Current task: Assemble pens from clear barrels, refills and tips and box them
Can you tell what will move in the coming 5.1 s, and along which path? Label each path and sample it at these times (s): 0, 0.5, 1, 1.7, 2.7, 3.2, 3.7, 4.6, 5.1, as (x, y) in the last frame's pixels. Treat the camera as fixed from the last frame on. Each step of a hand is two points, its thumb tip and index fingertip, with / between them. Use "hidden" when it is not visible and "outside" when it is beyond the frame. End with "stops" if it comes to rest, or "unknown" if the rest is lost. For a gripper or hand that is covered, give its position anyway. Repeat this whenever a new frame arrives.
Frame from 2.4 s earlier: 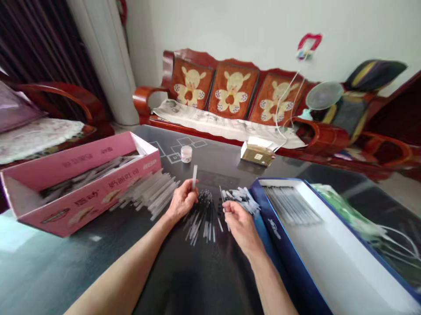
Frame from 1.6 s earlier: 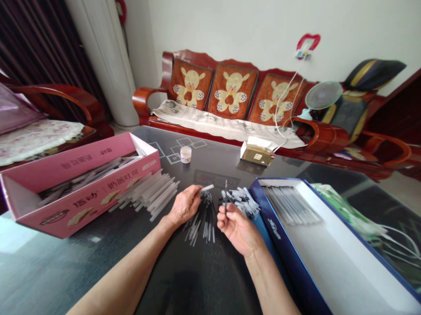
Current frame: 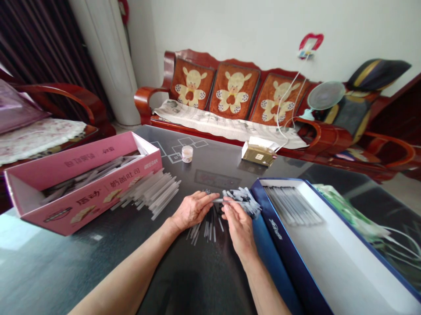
clear pen barrel: (210, 200) (212, 203) hidden hidden (195, 199) (194, 200) (195, 200) (194, 199) (203, 187)
left hand: (211, 204)/(219, 195) (213, 208)/(218, 200) (204, 198)/(213, 189) (204, 196)/(209, 190) (208, 202)/(213, 195) (208, 202)/(212, 197) (208, 202)/(211, 199) (209, 204)/(212, 201) (199, 188)/(200, 196)
right hand: (226, 205)/(225, 198) (227, 203)/(227, 202) (228, 206)/(227, 203) (222, 214)/(216, 210) (214, 198)/(213, 194) (213, 200)/(211, 196) (214, 199)/(211, 198) (215, 200)/(212, 205) (222, 193)/(218, 197)

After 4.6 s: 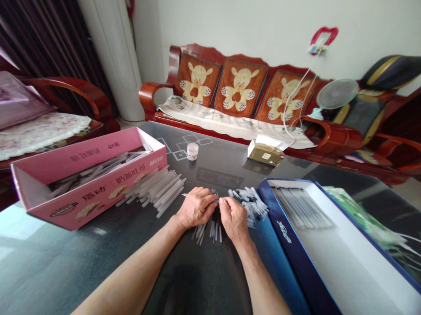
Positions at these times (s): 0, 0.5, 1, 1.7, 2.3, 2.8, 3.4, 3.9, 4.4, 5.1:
clear pen barrel: (201, 198) (210, 186) (199, 190) (201, 189) (204, 192) (209, 196) (212, 201) (212, 201) (212, 201) (217, 200)
clear pen cap: hidden hidden hidden hidden (238, 226) (232, 190) (225, 193) (221, 196) (221, 199) (227, 201)
left hand: (216, 204)/(218, 200) (206, 187)/(206, 195) (202, 180)/(205, 178) (209, 187)/(211, 180) (211, 190)/(214, 182) (217, 197)/(220, 189) (219, 204)/(224, 194) (219, 201)/(211, 213) (217, 203)/(212, 212) (215, 203)/(217, 198)
right hand: (222, 200)/(218, 205) (230, 193)/(225, 197) (203, 206)/(198, 212) (240, 195)/(235, 194) (239, 226)/(236, 226) (235, 188)/(236, 186) (230, 189)/(232, 187) (225, 191)/(227, 189) (224, 191)/(228, 192) (221, 201)/(219, 198)

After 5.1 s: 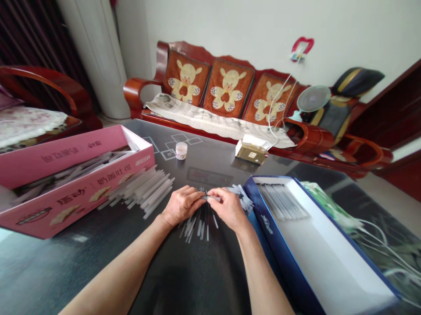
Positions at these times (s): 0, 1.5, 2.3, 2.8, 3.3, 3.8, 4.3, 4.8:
clear pen barrel: (205, 198) (275, 186) hidden hidden hidden hidden hidden hidden
clear pen barrel: hidden hidden hidden hidden (183, 181) (197, 185) (200, 188) (197, 190)
thin black ink refill: hidden hidden (212, 210) (212, 211) (216, 209) (223, 208) (232, 204) (229, 204)
left hand: (204, 201)/(205, 196) (187, 186)/(192, 182) (165, 189)/(163, 191) (164, 189)/(163, 192) (186, 184)/(190, 182) (197, 191)/(201, 183) (197, 192)/(205, 184) (195, 192)/(203, 188)
right hand: (209, 199)/(207, 196) (262, 194)/(259, 196) (219, 212)/(216, 211) (216, 214)/(213, 210) (219, 213)/(214, 210) (230, 212)/(221, 209) (237, 208)/(235, 206) (234, 208)/(232, 207)

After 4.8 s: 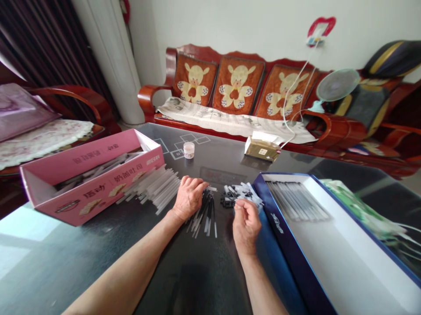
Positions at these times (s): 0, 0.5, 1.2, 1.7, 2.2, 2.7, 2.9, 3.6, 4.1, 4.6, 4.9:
clear pen barrel: (203, 187) (196, 189) (201, 196) (198, 195) (192, 194) (193, 194) (193, 194) (198, 196) stops
thin black ink refill: (235, 201) (232, 202) (226, 202) hidden hidden hidden hidden hidden hidden hidden hidden
left hand: (201, 189)/(208, 185) (213, 195)/(207, 191) (218, 202)/(221, 199) (215, 198)/(223, 191) (211, 194)/(213, 191) (211, 194)/(212, 191) (212, 196)/(213, 192) (213, 199)/(218, 193) stops
right hand: (240, 206)/(237, 204) (238, 206)/(234, 204) (232, 204)/(233, 201) (240, 204)/(237, 198) (226, 203)/(225, 199) (222, 202)/(222, 201) (221, 203)/(220, 203) (223, 202)/(222, 198) (222, 199)/(220, 195) stops

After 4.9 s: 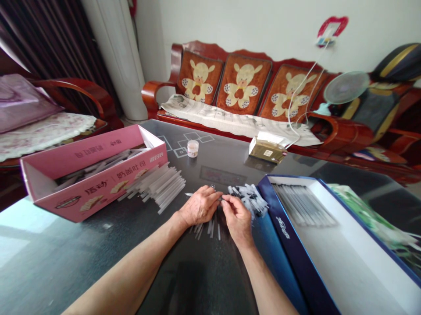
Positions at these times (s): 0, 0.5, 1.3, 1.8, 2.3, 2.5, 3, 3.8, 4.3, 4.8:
clear pen barrel: (203, 197) (203, 197) (204, 198) (212, 188) (208, 189) (202, 184) (205, 185) (208, 192) stops
left hand: (218, 202)/(224, 197) (219, 204)/(224, 199) (219, 204)/(224, 202) (212, 192)/(211, 193) (212, 184)/(213, 192) (207, 181)/(211, 181) (206, 187)/(211, 181) (213, 193)/(216, 187) stops
right hand: (224, 201)/(222, 198) (224, 203)/(223, 200) (223, 200)/(220, 208) (231, 197)/(227, 200) (216, 209)/(213, 212) (230, 202)/(224, 200) (234, 192)/(229, 190) (230, 193)/(228, 188) (238, 193)/(235, 189) (240, 204)/(233, 202)

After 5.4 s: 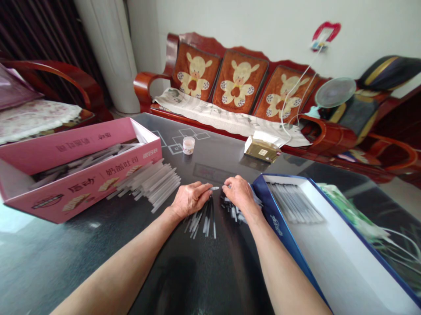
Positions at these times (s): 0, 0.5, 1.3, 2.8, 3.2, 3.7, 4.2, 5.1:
clear pen barrel: (206, 190) (207, 190) (209, 192) (210, 194) (219, 192) (296, 203) hidden hidden
clear pen cap: (224, 186) (223, 189) (222, 189) (222, 196) (234, 197) hidden hidden hidden
left hand: (211, 192)/(213, 186) (211, 193)/(213, 187) (212, 194)/(214, 189) (213, 196)/(214, 190) (212, 193)/(215, 177) (196, 180)/(201, 172) (202, 185)/(206, 180) (177, 191)/(171, 193)
right hand: (226, 186)/(225, 185) (228, 188)/(228, 188) (228, 188)/(228, 187) (215, 195)/(220, 197) (234, 196)/(228, 196) (303, 206)/(299, 207) (261, 205)/(254, 198) (248, 209)/(244, 205)

